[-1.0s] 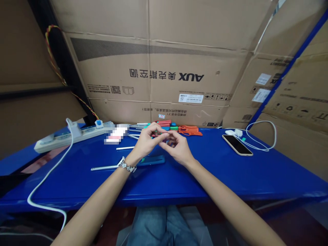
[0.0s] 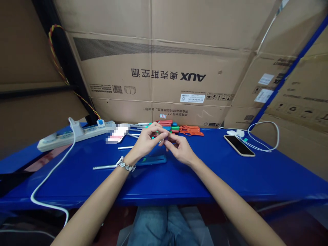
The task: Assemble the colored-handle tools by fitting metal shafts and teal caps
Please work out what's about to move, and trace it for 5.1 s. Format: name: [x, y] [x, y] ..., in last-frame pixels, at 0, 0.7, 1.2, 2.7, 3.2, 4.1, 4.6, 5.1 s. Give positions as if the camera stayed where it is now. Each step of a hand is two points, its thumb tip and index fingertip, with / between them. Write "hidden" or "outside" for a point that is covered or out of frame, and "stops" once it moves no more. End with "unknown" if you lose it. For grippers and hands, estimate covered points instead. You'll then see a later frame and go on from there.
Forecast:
left hand: [168, 134]/[168, 135] [171, 136]/[166, 137] [171, 136]/[164, 137] [168, 135]/[165, 133] [165, 131]/[162, 130] [162, 158]/[163, 158] [163, 159]/[164, 159] [147, 150]/[148, 151]
right hand: [162, 142]/[159, 141] [161, 141]/[166, 140] [161, 142]/[166, 141] [160, 143]/[162, 141] [161, 142]/[162, 142] [165, 160]/[166, 154] [164, 161]/[166, 157] [164, 162]/[165, 157]

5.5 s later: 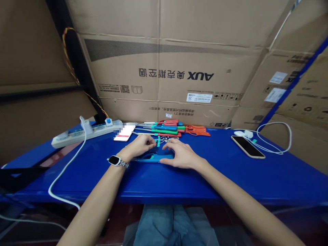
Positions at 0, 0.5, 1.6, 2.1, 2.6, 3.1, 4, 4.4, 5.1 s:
blue long-neck lighter casing: [155, 159] [161, 141] [162, 135] [164, 137] [162, 135] [161, 135] [165, 140] [164, 143] [166, 146]
left hand: [156, 145]/[155, 148] [142, 122]/[144, 125] [161, 136]/[160, 132] [166, 140]/[163, 132] [165, 135]/[163, 131] [162, 134]/[160, 132] [161, 135]/[164, 134] [158, 136]/[162, 137] [163, 137]/[161, 137]
right hand: [160, 161]/[163, 150] [163, 145]/[169, 145] [162, 143]/[167, 145] [163, 142]/[168, 144] [166, 141]/[163, 140] [168, 137]/[163, 136] [169, 132]/[167, 132] [169, 130]/[166, 130] [161, 142]/[163, 143]

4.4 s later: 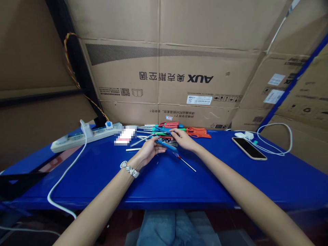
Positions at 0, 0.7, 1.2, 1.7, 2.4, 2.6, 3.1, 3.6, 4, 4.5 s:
blue long-neck lighter casing: [166, 146] [167, 149] [167, 151] [158, 131] [172, 137] [184, 135] [199, 129] [197, 132] [202, 134] [202, 134]
blue long-neck lighter with teal trigger: hidden hidden hidden hidden hidden hidden hidden hidden [171, 129] [164, 130]
left hand: [159, 138]/[163, 140] [164, 140]/[162, 140] [164, 139]/[163, 141] [164, 135]/[162, 135] [171, 119]/[166, 128] [180, 119]/[177, 126] [190, 127]/[191, 123] [189, 134]/[193, 131] [168, 137]/[170, 138] [168, 158]/[168, 146]
right hand: [171, 132]/[168, 133] [163, 145]/[164, 146] [168, 144]/[173, 144] [169, 132]/[172, 138] [169, 144]/[169, 132] [180, 142]/[180, 130] [208, 136]/[199, 128] [201, 134]/[197, 130] [184, 135]/[181, 132] [167, 133]/[168, 129]

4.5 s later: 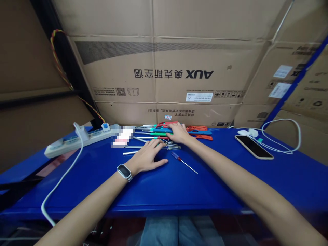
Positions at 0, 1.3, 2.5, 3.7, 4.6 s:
blue long-neck lighter with teal trigger: [163, 130] [176, 165] [185, 172] [184, 169] [182, 169]
left hand: [167, 161]/[167, 148] [169, 135]/[163, 143] [173, 145]/[172, 147] [158, 143]/[157, 151] [149, 161]/[155, 161]
right hand: [166, 133]/[167, 129] [161, 145]/[160, 150] [169, 139]/[166, 152] [175, 143]/[171, 145] [172, 151]/[164, 146]

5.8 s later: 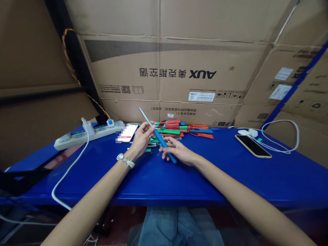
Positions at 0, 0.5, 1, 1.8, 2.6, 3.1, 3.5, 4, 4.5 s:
blue long-neck lighter with teal trigger: [162, 142] [164, 140] [167, 141] [165, 151] [159, 161] stops
small screwdriver with clear red handle: hidden hidden hidden [187, 160] [177, 137] [175, 139] stops
left hand: [157, 127]/[155, 124] [162, 136]/[163, 131] [144, 124]/[132, 115] [166, 154]/[165, 149] [168, 163]/[166, 159] stops
right hand: [161, 151]/[160, 141] [161, 148]/[163, 137] [167, 148]/[169, 139] [181, 155]/[179, 154] [174, 135]/[176, 133] [173, 138]/[172, 136] [173, 140]/[170, 135] [172, 140]/[169, 132] [168, 135]/[174, 134]

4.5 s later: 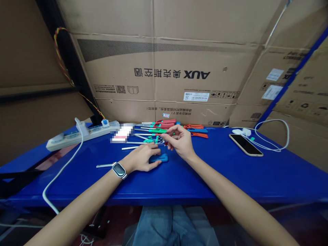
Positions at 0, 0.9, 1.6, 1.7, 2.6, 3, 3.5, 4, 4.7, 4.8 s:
left hand: [161, 161]/[160, 158] [161, 162]/[159, 158] [172, 131]/[172, 133] [171, 132]/[169, 133] [173, 132]/[170, 131] [175, 136]/[168, 135] [173, 135]/[167, 135] [172, 134]/[167, 134] [170, 133]/[169, 131] [169, 132]/[172, 132]
right hand: [161, 134]/[168, 134] [163, 133]/[165, 136] [169, 135]/[165, 142] [165, 140]/[164, 136] [164, 139]/[166, 140] [162, 141]/[166, 138] [162, 141]/[167, 138] [162, 141]/[167, 136] [163, 139]/[165, 141] [164, 139]/[165, 141]

